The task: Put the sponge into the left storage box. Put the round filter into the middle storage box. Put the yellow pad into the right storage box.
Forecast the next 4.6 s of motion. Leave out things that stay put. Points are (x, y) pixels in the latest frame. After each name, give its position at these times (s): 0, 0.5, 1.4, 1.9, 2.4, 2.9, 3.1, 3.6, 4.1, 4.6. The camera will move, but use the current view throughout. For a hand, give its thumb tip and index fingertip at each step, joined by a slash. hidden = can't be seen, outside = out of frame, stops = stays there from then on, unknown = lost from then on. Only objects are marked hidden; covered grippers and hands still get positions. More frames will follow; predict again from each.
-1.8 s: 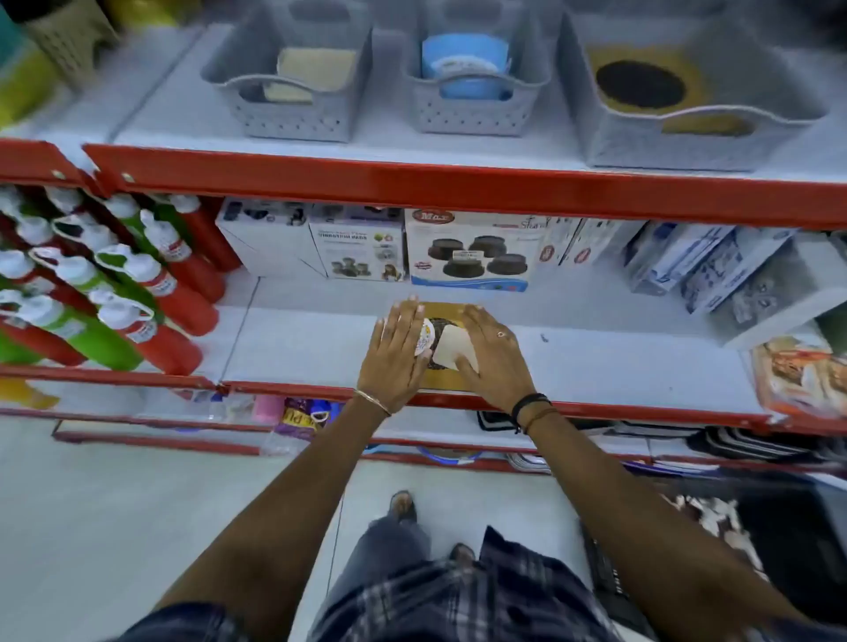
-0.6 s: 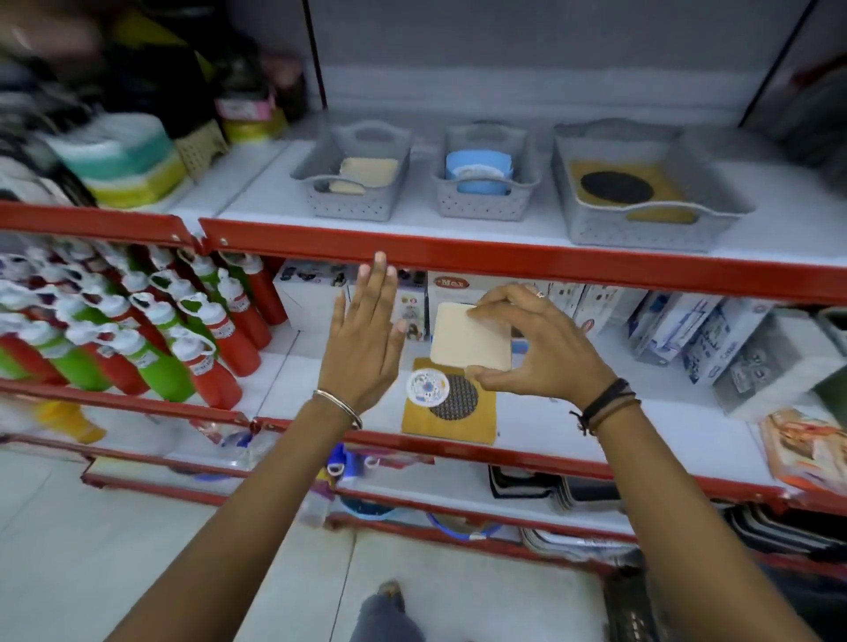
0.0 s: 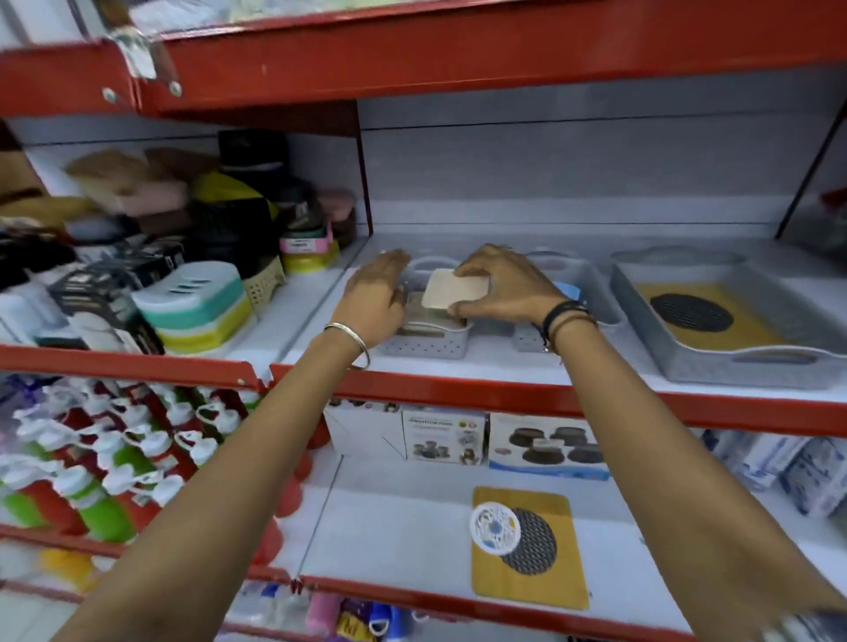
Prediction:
beige square sponge: (453, 290) (431, 312) stops
white round filter: (495, 527) (495, 527) (494, 528) (494, 535) (585, 479) (578, 280) (557, 288) (555, 305) stops
left hand: (395, 292)/(403, 255) (402, 298)/(417, 305) (476, 544)/(470, 507) (467, 541)/(460, 501) (511, 495)/(495, 437) (526, 283)/(524, 245) (531, 283)/(538, 283) (544, 284)/(556, 269) (523, 526)/(521, 502) (487, 570)/(474, 544)
right hand: (450, 310)/(455, 274) (437, 302)/(439, 301) (492, 547)/(506, 510) (475, 552)/(500, 515) (586, 531)/(578, 460) (566, 309)/(574, 273) (545, 309)/(563, 292) (586, 281)/(588, 267) (558, 542)/(557, 527) (582, 591)/(594, 567)

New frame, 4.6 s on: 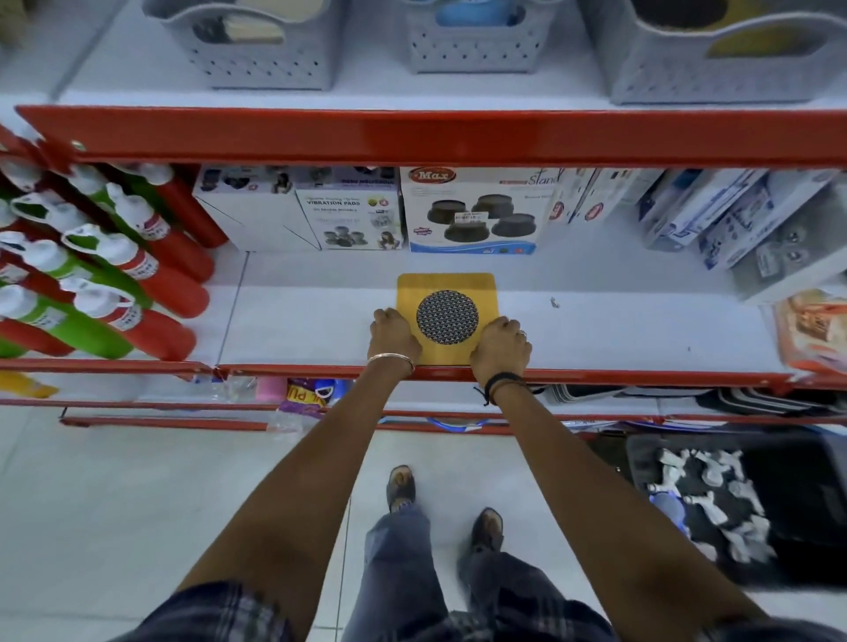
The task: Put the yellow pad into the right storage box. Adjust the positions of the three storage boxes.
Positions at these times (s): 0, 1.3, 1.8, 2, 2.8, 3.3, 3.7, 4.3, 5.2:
beige square sponge: (275, 11) (275, 11) (275, 11) (275, 11) (275, 11) (275, 11) (275, 11) outside outside
yellow pad with black mesh circle: (447, 318) outside (668, 17) outside outside stops
gray perforated storage box: (251, 37) (251, 37) (251, 37) (251, 37) (251, 37) (251, 37) (251, 37) (251, 37) outside
small gray storage box with blue filters: (479, 32) (479, 32) (479, 32) (479, 32) outside outside outside outside outside
left hand: (402, 341)/(391, 321) outside (653, 46)/(655, 27) (648, 34)/(656, 16) (448, 11)/outside outside outside (249, 32)/outside outside
right hand: (489, 348)/(503, 329) outside (702, 45)/(682, 2) (705, 34)/(682, 4) (487, 7)/outside outside outside (274, 23)/outside outside

